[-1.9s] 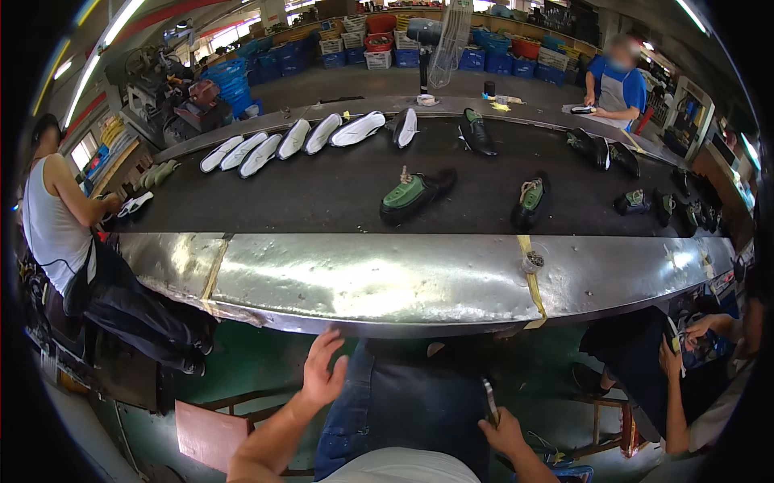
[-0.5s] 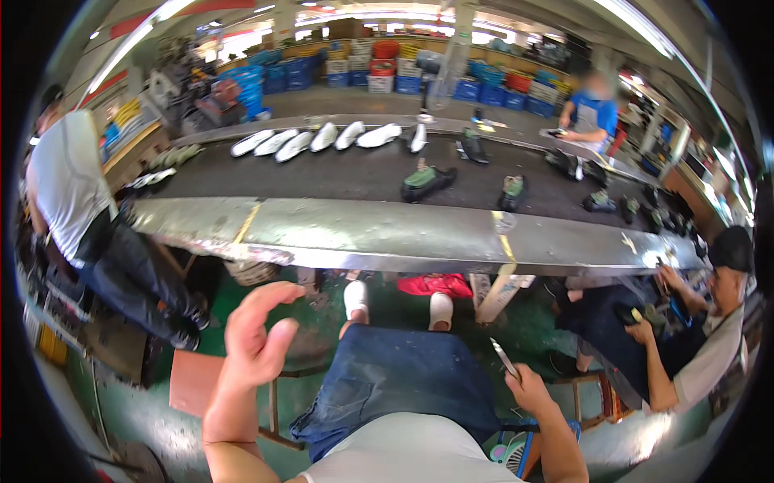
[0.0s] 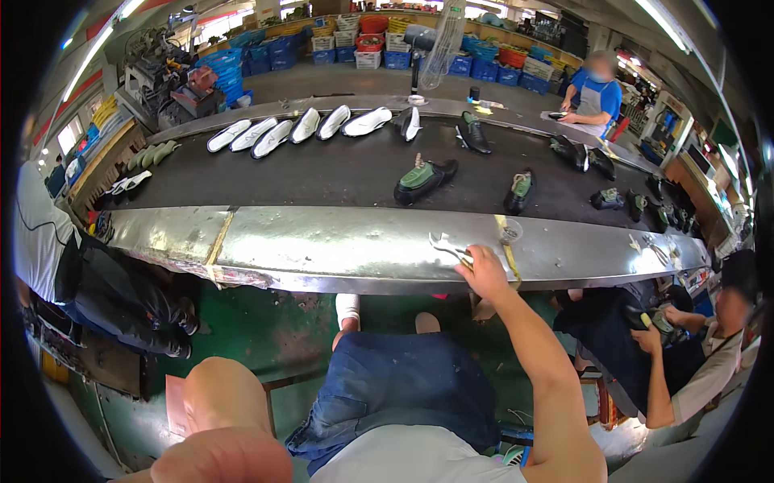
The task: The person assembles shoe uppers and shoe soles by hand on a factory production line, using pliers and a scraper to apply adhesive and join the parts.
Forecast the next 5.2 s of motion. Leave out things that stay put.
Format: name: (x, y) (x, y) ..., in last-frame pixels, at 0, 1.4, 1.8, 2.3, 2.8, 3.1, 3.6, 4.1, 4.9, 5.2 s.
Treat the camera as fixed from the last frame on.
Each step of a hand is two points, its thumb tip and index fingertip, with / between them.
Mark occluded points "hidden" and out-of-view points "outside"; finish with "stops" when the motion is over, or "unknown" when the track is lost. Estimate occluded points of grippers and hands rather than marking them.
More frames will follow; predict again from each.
metal pliers with yellowish handles: (452, 251) (457, 259) (449, 257) (444, 255) (455, 284) (468, 386) (442, 347) (413, 326) (405, 375) (407, 371)
black shoe with white insole on green last: (305, 126) (305, 126) (308, 123) (285, 191) (294, 251) (313, 252) (418, 384) (412, 380) (377, 374) (381, 373)
black shoe with white insole on green last: (272, 139) (272, 139) (286, 130) (264, 190) (251, 239) (261, 252) stops
right hand: (459, 271)/(470, 253) (457, 263)/(467, 251) (452, 261)/(462, 250) (453, 268)/(462, 250) (474, 306)/(476, 284) (466, 404)/(471, 399) (432, 382)/(443, 359) (429, 350)/(427, 336) (411, 386)/(402, 390) (413, 376)/(403, 383)

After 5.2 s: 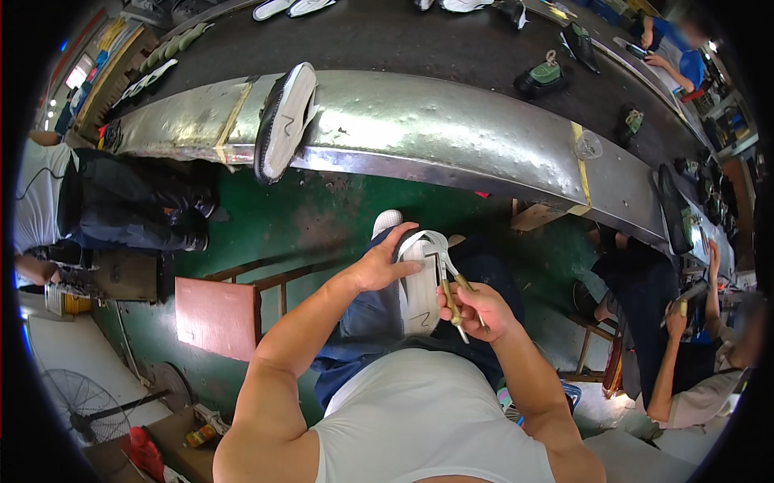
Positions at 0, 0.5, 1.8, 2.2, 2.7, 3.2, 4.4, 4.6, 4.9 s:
metal pliers with yellowish handles: (450, 284) (452, 278) (436, 257) (453, 265) (474, 310) (471, 311) (489, 259) (473, 262) (474, 270)
black shoe with white insole on green last: (421, 283) (422, 285) (419, 287) (407, 282) (452, 290) stops
left hand: (418, 269)/(417, 226) (418, 258)/(417, 228) (413, 259)/(412, 228) (393, 286)/(392, 261) (425, 305)/(432, 262) (433, 313)/(430, 280) (444, 291)/(449, 269) (448, 296)/(454, 273) (442, 297)/(433, 274)
right hand: (457, 291)/(442, 296) (453, 301)/(444, 297) (443, 274)/(447, 272) (434, 297)/(451, 284) (466, 315)/(473, 298) (481, 330)/(483, 311) (491, 280)/(493, 281) (478, 270)/(485, 277) (484, 279)/(483, 294)

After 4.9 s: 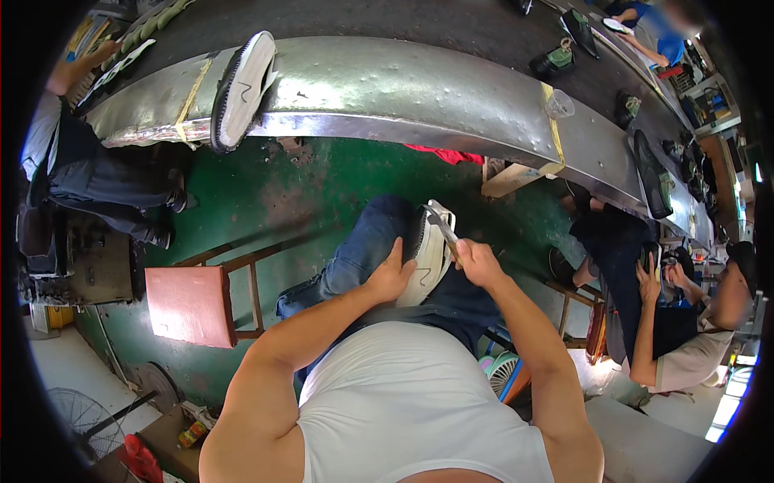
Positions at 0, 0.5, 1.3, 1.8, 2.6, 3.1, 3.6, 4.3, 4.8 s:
metal pliers with yellowish handles: (447, 234) (464, 258) (471, 274) (453, 254) (458, 264) (453, 252) (462, 265) (448, 238) (439, 280)
left hand: (415, 263)/(405, 240) (416, 293)/(407, 238) (409, 254)/(405, 249) (410, 244)/(408, 241) (426, 233)/(421, 229) (427, 242)/(415, 232) (437, 237)/(422, 230) (433, 242)/(425, 238) (434, 244)/(424, 237)
right hand: (458, 242)/(457, 259) (464, 270)/(460, 281) (471, 296)/(470, 287) (465, 274)/(474, 274) (459, 282)/(455, 287) (468, 277)/(470, 253) (461, 285)/(457, 291) (459, 247)/(462, 264) (458, 300)/(459, 278)

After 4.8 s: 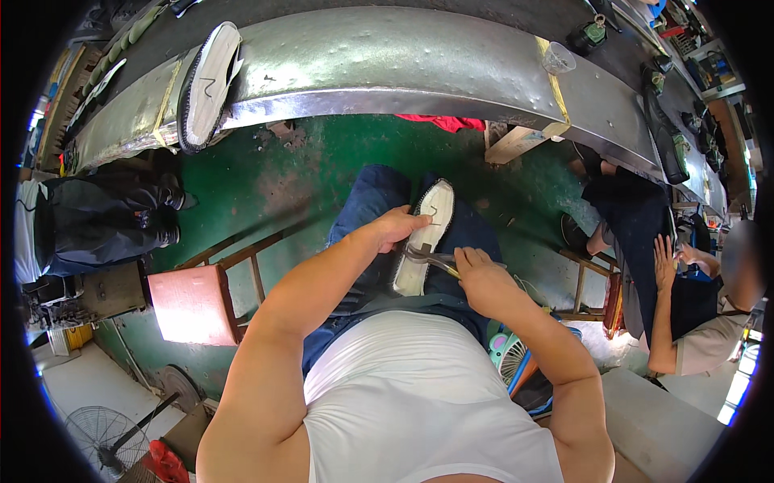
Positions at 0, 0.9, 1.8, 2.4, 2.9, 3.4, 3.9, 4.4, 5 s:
metal pliers with yellowish handles: (438, 261) (438, 274) (445, 294) (444, 261) (472, 258) (473, 296) stops
black shoe with white insole on green last: (423, 238) (421, 238) (434, 239) (429, 236) (400, 175) (380, 99) (367, 80) (374, 91) outside
left hand: (432, 220)/(422, 213) (428, 221)/(420, 215) (419, 262)/(406, 228) (422, 273)/(403, 227) (349, 187)/(392, 175) (338, 107)/(407, 106) (345, 104)/(397, 90) (335, 94)/(403, 91) outside
right hand: (461, 280)/(461, 256) (450, 288)/(453, 279) (468, 308)/(467, 300) (449, 276)/(455, 276) (474, 271)/(464, 281) (455, 250)/(469, 203) (376, 153)/(382, 118) (475, 90)/(479, 70) (488, 109)/(505, 84)

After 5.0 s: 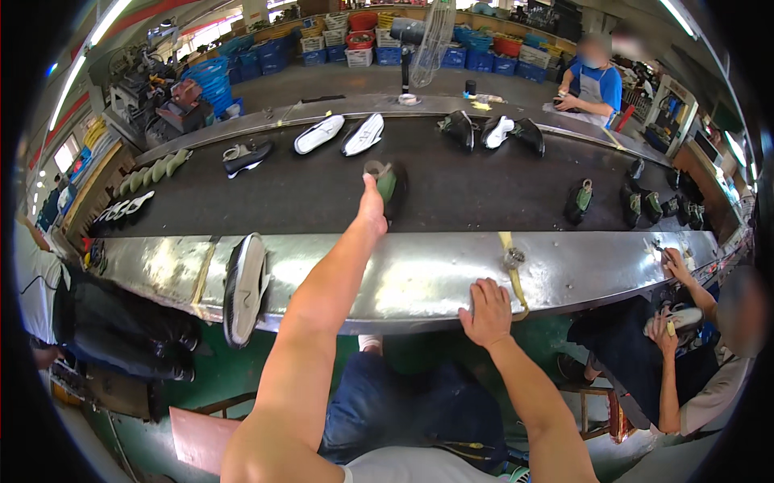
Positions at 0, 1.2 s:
metal pliers with yellowish handles: (460, 449) (445, 461)
black shoe with white insole on green last: (246, 290) (371, 404)
left hand: (363, 174)/(384, 183) (361, 420)/(347, 389)
right hand: (462, 310)/(474, 287) (459, 466)/(466, 442)

